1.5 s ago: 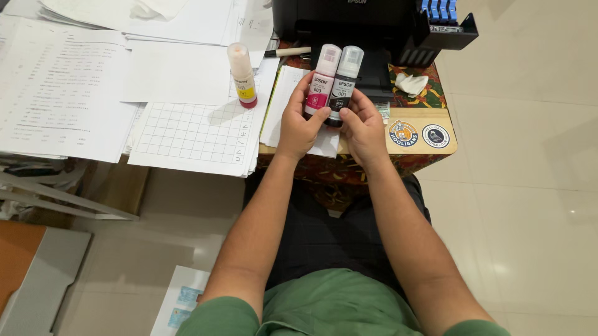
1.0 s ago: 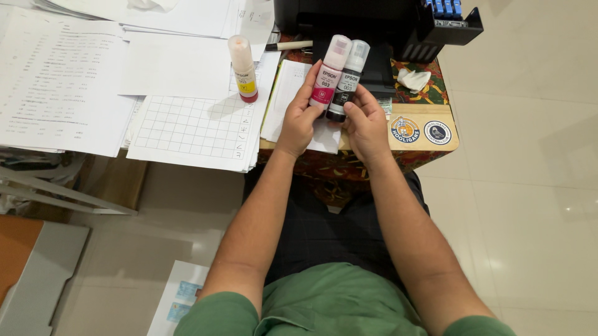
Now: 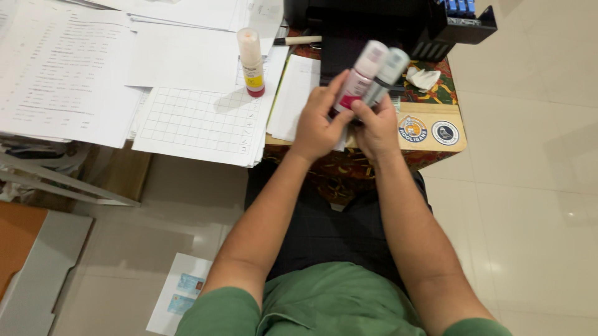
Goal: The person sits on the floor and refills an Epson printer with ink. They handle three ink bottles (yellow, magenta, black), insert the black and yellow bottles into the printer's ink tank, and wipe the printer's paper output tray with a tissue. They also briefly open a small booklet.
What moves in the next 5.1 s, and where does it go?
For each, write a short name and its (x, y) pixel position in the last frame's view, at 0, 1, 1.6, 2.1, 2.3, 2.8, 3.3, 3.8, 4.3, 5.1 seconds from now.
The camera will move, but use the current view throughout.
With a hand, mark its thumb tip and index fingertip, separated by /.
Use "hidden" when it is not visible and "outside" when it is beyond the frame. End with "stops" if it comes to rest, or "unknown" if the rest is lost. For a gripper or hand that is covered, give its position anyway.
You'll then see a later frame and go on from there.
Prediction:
yellow ink bottle: (251, 63) (326, 68) (329, 73) (319, 81) (317, 83) (318, 83) (315, 87) (251, 66) (122, 120) (65, 158)
magenta ink bottle: (361, 77) (350, 89) (349, 80) (341, 83) (339, 85) (339, 83) (338, 86) (275, 63) (142, 97) (89, 139)
black ink bottle: (383, 82) (375, 89) (372, 83) (363, 84) (360, 86) (361, 85) (359, 85) (301, 63) (175, 86) (110, 116)
left hand: (353, 114)/(345, 73) (332, 94)/(329, 87) (344, 116)/(333, 90) (337, 115)/(326, 89) (336, 112)/(323, 84) (324, 104)/(322, 82) (335, 111)/(325, 87) (277, 98)/(266, 80) (137, 142)/(138, 117) (76, 175)/(82, 147)
right hand: (357, 103)/(362, 86) (349, 108)/(357, 88) (355, 98)/(359, 81) (354, 102)/(357, 77) (349, 103)/(355, 77) (345, 107)/(353, 80) (344, 113)/(354, 83) (301, 99)/(301, 67) (195, 118)/(181, 91) (117, 166)/(115, 111)

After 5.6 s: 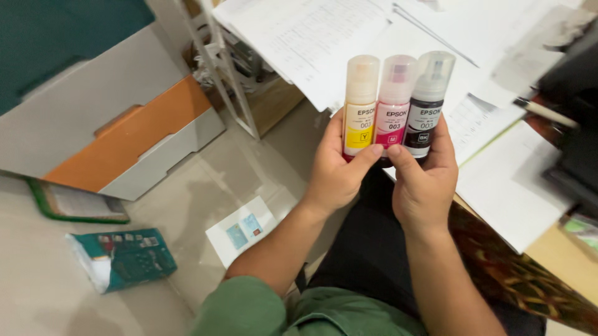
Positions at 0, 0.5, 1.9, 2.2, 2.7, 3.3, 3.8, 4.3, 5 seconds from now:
yellow ink bottle: (361, 106) (498, 129) (515, 156) (524, 165) stops
magenta ink bottle: (393, 108) (534, 140) (545, 158) (551, 166) stops
black ink bottle: (427, 105) (574, 151) (560, 176) (561, 175) outside outside outside outside outside
left hand: (378, 145)/(365, 104) (500, 174)/(500, 137) (522, 186)/(529, 126) (523, 185)/(510, 134) outside outside outside outside outside
right hand: (392, 144)/(420, 102) (512, 178)/(569, 155) (516, 198)/(568, 182) (519, 196)/(569, 183) outside outside outside outside outside

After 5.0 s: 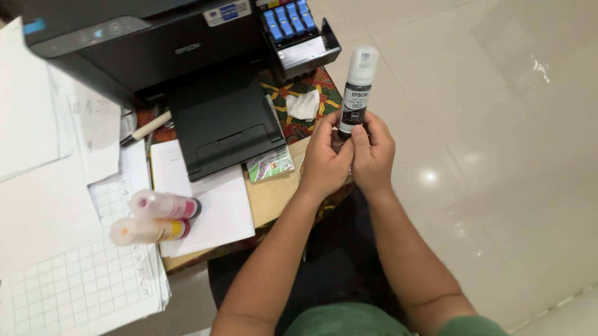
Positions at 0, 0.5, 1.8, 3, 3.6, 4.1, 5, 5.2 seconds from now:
black ink bottle: (357, 91) (362, 102) (222, 47) outside outside outside outside outside
blue ink tank cap: (273, 25) (273, 25) (275, 29) hidden (280, 61) stops
left hand: (356, 138)/(344, 113) (359, 144)/(348, 118) (256, 92)/(239, 74) (346, 58)/outside outside outside outside outside
right hand: (357, 129)/(357, 111) outside (293, 22)/(270, 16) (339, 28)/outside outside outside outside outside

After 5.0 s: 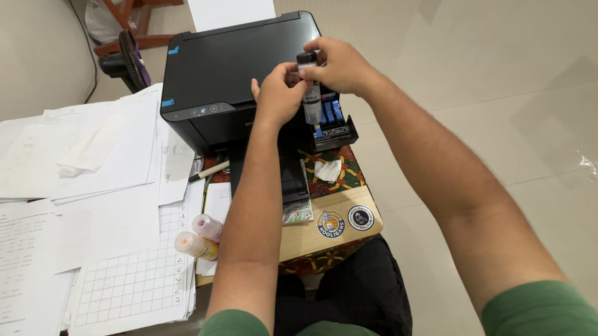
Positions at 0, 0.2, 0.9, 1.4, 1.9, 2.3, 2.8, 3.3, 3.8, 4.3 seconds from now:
yellow ink bottle: (197, 246) (197, 246) (197, 246) (197, 246) (209, 242) (141, 234) (208, 223) (257, 209) (256, 210) (250, 216)
magenta ink bottle: (209, 229) (209, 229) (209, 229) (209, 229) (217, 229) (163, 238) (223, 243) (279, 223) (275, 220) (267, 224)
left hand: (310, 80)/(298, 68) (312, 82)/(302, 71) (268, 61)/(254, 46) (264, 249)/(251, 249) (226, 258)/(213, 240) (165, 244)/(162, 232) (229, 245)/(216, 220) (266, 233)/(267, 211) (265, 242)/(263, 213) (265, 243)/(262, 220)
right hand: (305, 74)/(308, 49) (305, 73)/(308, 47) (316, 43)/(336, 3) (320, 182)/(315, 172) (224, 245)/(221, 214) (176, 253)/(176, 222) (235, 258)/(241, 214) (293, 231)/(286, 201) (283, 238)/(287, 202) (275, 243)/(281, 211)

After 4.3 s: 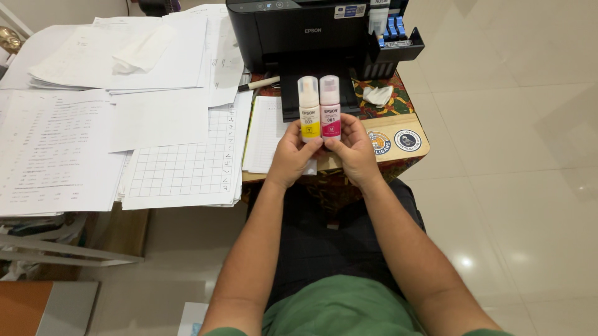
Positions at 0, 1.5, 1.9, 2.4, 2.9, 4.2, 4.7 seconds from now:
yellow ink bottle: (309, 110) (211, 85) (209, 91) stops
magenta ink bottle: (330, 110) (266, 100) (266, 100) (265, 101) (171, 83) (180, 107) (180, 107)
crumpled white tissue: (377, 95) (372, 96) (372, 97) (377, 97) (379, 97) (346, 115) (326, 142)
left hand: (319, 138)/(315, 122) (236, 93)/(224, 79) (219, 79)/(167, 65) (267, 118)/(253, 99) (192, 106)/(170, 83) (301, 116)/(318, 133) (314, 139)/(316, 137)
right hand: (328, 139)/(334, 116) (371, 105)/(372, 95) (373, 105)/(376, 102) (377, 102)/(383, 101) (381, 106)/(384, 104) (354, 117)/(358, 120) (363, 131)/(365, 131)

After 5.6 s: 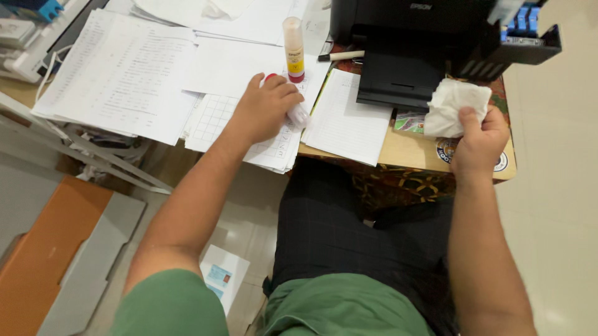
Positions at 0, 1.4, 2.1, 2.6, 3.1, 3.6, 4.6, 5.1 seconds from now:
magenta ink bottle: (290, 105) (255, 55) stops
crumpled white tissue: (456, 106) (465, 99) (386, 88) (400, 85) (408, 81) (416, 78) (361, 30) (379, 31)
left hand: (286, 110)/(300, 99) (375, 77)/(365, 50) (364, 99)/(365, 65) (359, 95)/(363, 70) (354, 87)/(356, 69) (357, 86)/(362, 74) (354, 83)/(348, 73) (357, 86)/(352, 77)
right hand: (467, 107)/(466, 105) (477, 102)/(485, 100) (393, 107)/(382, 100) (406, 109)/(397, 92) (409, 105)/(403, 90) (416, 104)/(412, 89) (369, 39)/(367, 28) (362, 72)/(368, 38)

